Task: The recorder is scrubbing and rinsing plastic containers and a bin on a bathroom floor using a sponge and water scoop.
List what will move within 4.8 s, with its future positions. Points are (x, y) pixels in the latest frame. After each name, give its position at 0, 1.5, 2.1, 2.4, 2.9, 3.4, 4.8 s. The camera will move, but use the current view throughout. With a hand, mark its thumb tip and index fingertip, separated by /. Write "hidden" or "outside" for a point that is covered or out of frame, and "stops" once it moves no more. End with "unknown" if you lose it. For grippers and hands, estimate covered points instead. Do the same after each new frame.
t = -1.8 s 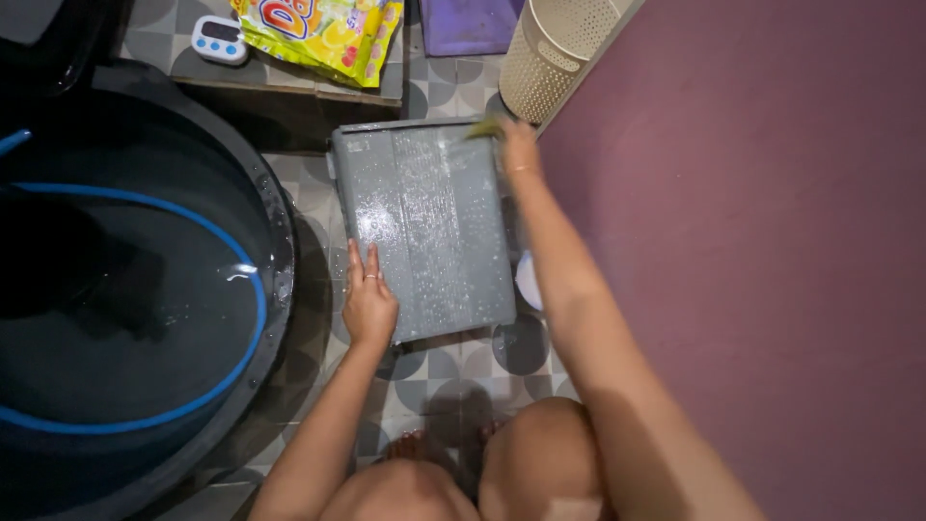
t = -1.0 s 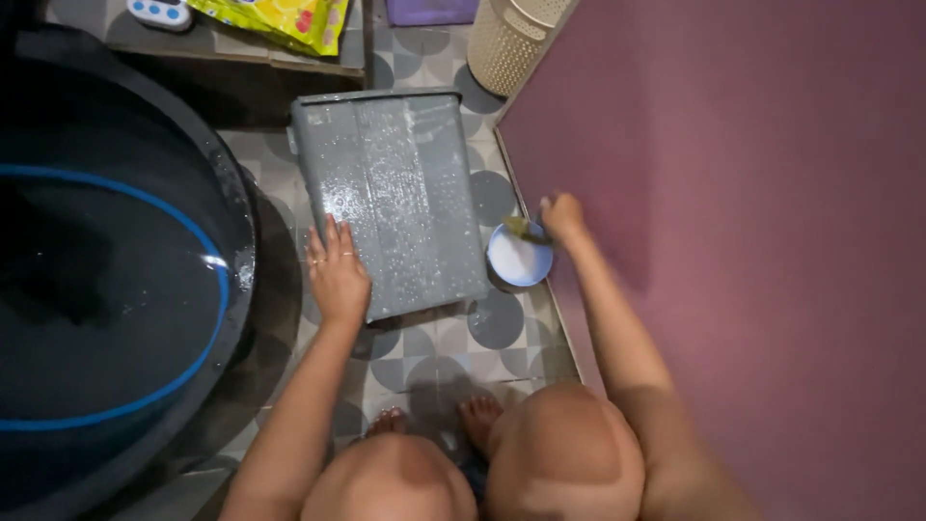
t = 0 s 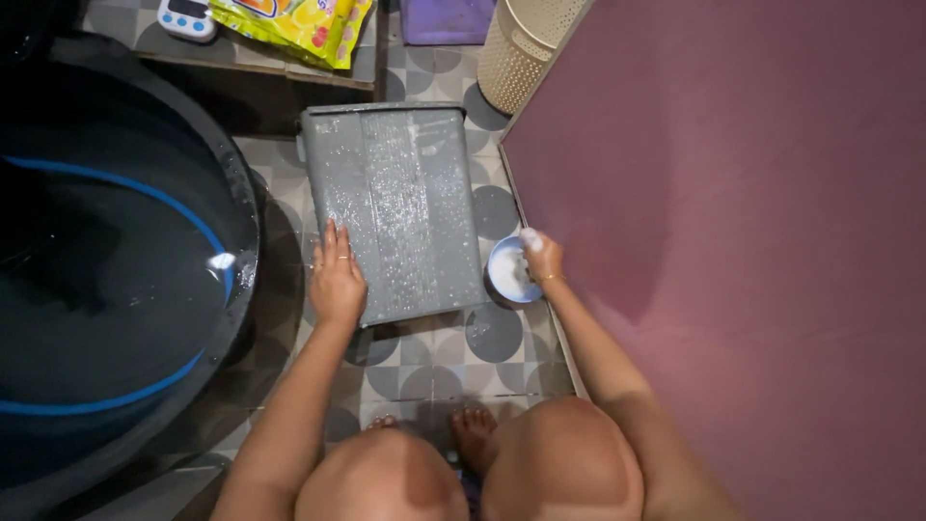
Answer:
yellow-green sponge: (527, 252) (374, 114) (358, 113) (456, 113) (453, 109) (422, 190) (343, 122)
left hand: (351, 257)/(341, 226) (370, 255)/(369, 231) (373, 259)/(371, 235) (371, 258)/(370, 234) (370, 256)/(368, 233) (371, 255)/(371, 232) (374, 248)/(339, 222)
right hand: (523, 236)/(525, 236) (387, 116)/(381, 104) (360, 125)/(351, 106) (448, 110)/(449, 100) (446, 118)/(438, 99) (410, 220)/(400, 194) (336, 157)/(328, 140)

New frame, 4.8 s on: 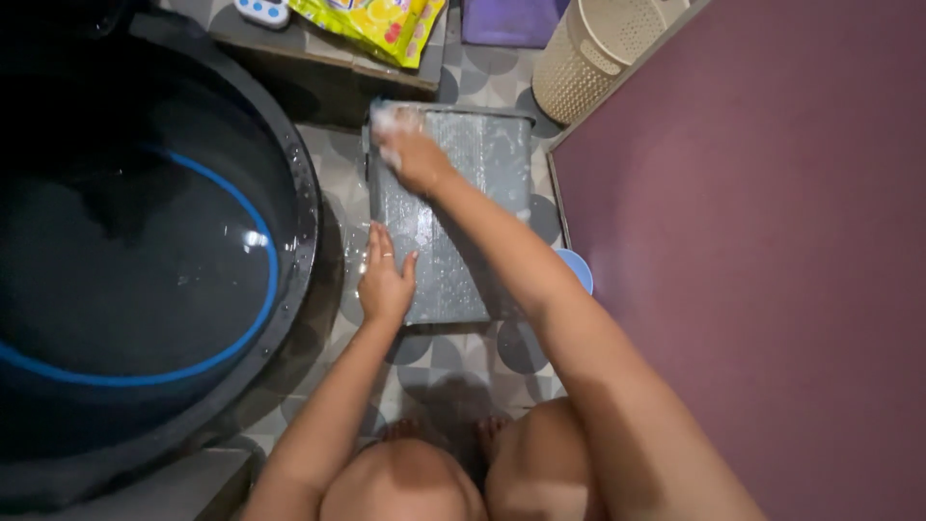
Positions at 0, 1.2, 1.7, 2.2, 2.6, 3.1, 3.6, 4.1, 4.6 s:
yellow-green sponge: (395, 123) (458, 131) (480, 156) (487, 212) (487, 175) (528, 141) (503, 256) (467, 282) (470, 268)
left hand: (413, 254)/(380, 224) (397, 263)/(410, 231) (401, 266)/(411, 232) (401, 263)/(410, 232) (401, 260)/(410, 230) stops
right hand: (384, 158)/(377, 139) (441, 154)/(436, 132) (463, 181)/(458, 167) (469, 242)/(463, 218) (470, 199)/(467, 175) (519, 146)/(521, 127) (484, 287)/(478, 259) (459, 315)/(445, 290) (466, 304)/(445, 281)

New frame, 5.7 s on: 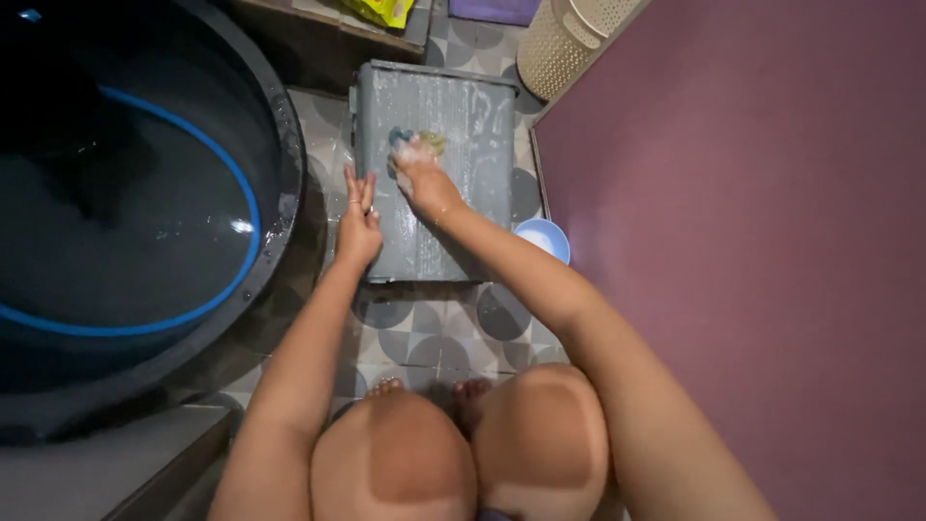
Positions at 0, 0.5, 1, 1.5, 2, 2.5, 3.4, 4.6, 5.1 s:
yellow-green sponge: (415, 146) (377, 183) (415, 241) (429, 157) (446, 99) (443, 165) (434, 83) (444, 197) (450, 185)
left hand: (373, 213)/(341, 165) (327, 188)/(321, 179) (381, 199)/(364, 170) (396, 216)/(392, 184) (400, 217)/(395, 182) (399, 216)/(396, 183) (401, 213)/(397, 179) (382, 215)/(387, 182) (381, 214)/(386, 180)
right hand: (400, 183)/(393, 158) (369, 215)/(359, 196) (407, 279)/(394, 254) (412, 184)/(408, 165) (424, 128)/(421, 105) (430, 190)/(425, 169) (407, 110)/(416, 73) (427, 231)/(424, 199) (431, 222)/(428, 192)

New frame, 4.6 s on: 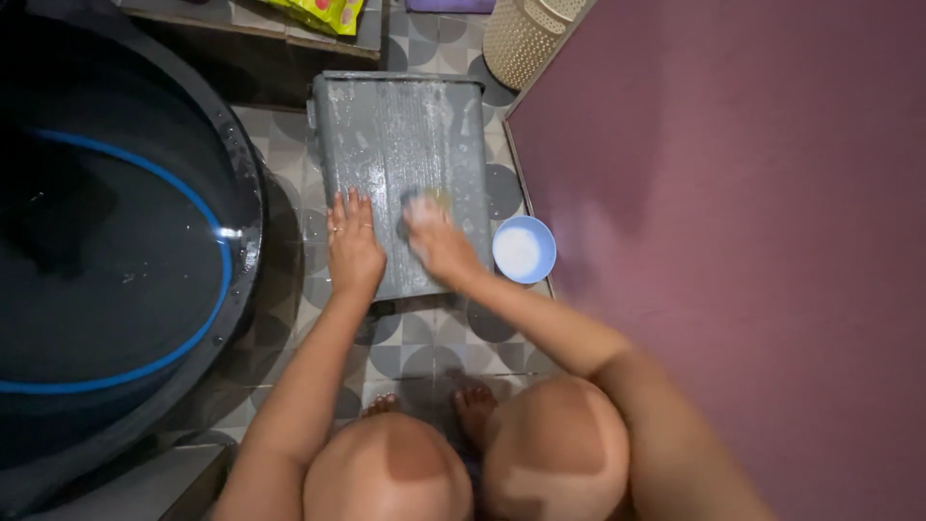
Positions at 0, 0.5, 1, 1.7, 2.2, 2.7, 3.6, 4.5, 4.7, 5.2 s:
gray plastic bin: (404, 185) (403, 184) (397, 186) (380, 185) (411, 183) (420, 182) (411, 178) (399, 182) stops
yellow-green sponge: (424, 205) (428, 193) (522, 241) (530, 243) (530, 243) (530, 243) (513, 246) (514, 226) (497, 148) (410, 148)
left hand: (364, 232)/(364, 197) (362, 230)/(362, 196) (351, 225)/(338, 191) (323, 228)/(313, 192) (338, 234)/(331, 206) (346, 207)/(338, 187) (387, 175)/(380, 144) (398, 187)/(385, 154) (398, 187)/(382, 151) (384, 183)/(374, 152)
right hand: (412, 241)/(404, 210) (415, 232)/(407, 202) (515, 234)/(521, 216) (470, 184)/(440, 203) (488, 184)/(496, 197) (466, 194)/(496, 178) (500, 257)/(501, 244) (515, 214)/(521, 218) (496, 146)/(491, 140) (402, 175)/(401, 133)

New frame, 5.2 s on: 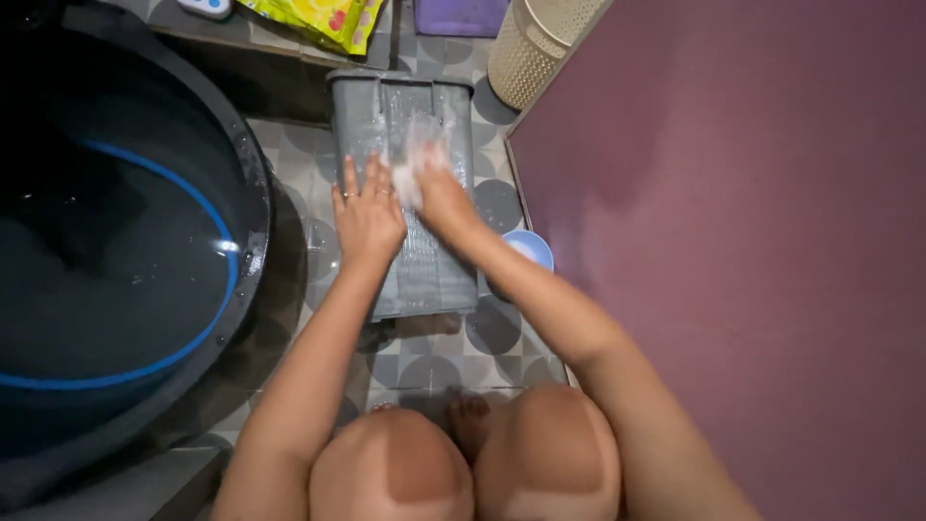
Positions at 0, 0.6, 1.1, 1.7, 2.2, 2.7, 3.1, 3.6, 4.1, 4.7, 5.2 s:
yellow-green sponge: (418, 162) (409, 144) (412, 88) (426, 106) (448, 95) (459, 108) (475, 131) (429, 63) (459, 73) (455, 59) (415, 71)
right hand: (410, 187)/(410, 148) (412, 157)/(409, 131) (411, 97)/(403, 83) (410, 125)/(397, 108) (449, 104)/(445, 80) (463, 139)/(457, 118) (470, 138)/(472, 132) (425, 77)/(418, 63) (463, 99)/(452, 82) (456, 61)/(455, 56) (420, 80)/(408, 73)

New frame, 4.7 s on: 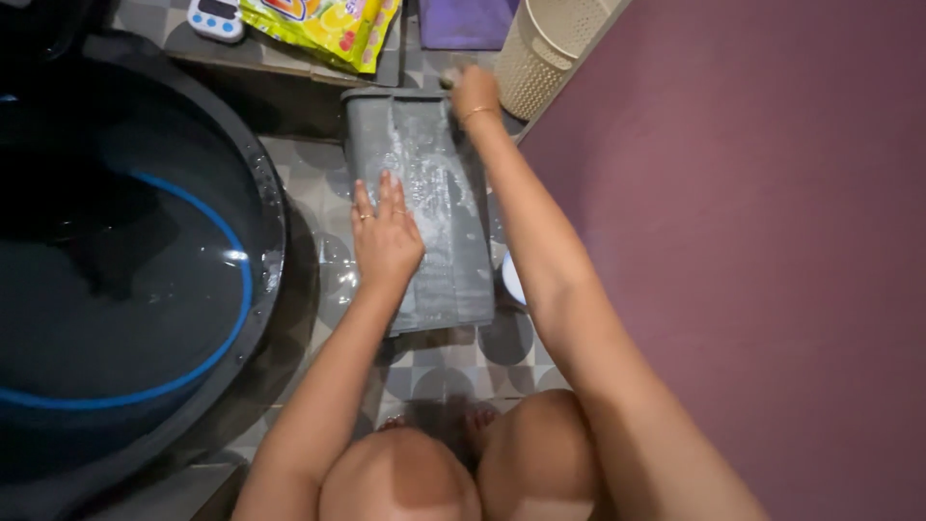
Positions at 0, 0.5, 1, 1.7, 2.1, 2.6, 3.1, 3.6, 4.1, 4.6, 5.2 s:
yellow-green sponge: (456, 80) (417, 93) (420, 91) (360, 114) (368, 161) (402, 139) (383, 160) (429, 105) (431, 122) (468, 107) (447, 122)
left hand: (407, 215)/(395, 180) (408, 214)/(393, 180) (408, 217)/(388, 181) (408, 214)/(386, 179) (407, 217)/(363, 185) (410, 219)/(361, 188) (402, 213)/(356, 185) (408, 208)/(361, 182) stops
right hand: (457, 80)/(456, 75) (421, 100)/(409, 93) (435, 93)/(428, 83) (360, 114)/(343, 102) (364, 186)/(348, 172) (396, 145)/(396, 128) (369, 169)/(367, 144) (418, 125)/(412, 112) (419, 130)/(420, 122) (471, 131)/(461, 119) (437, 137)/(436, 110)

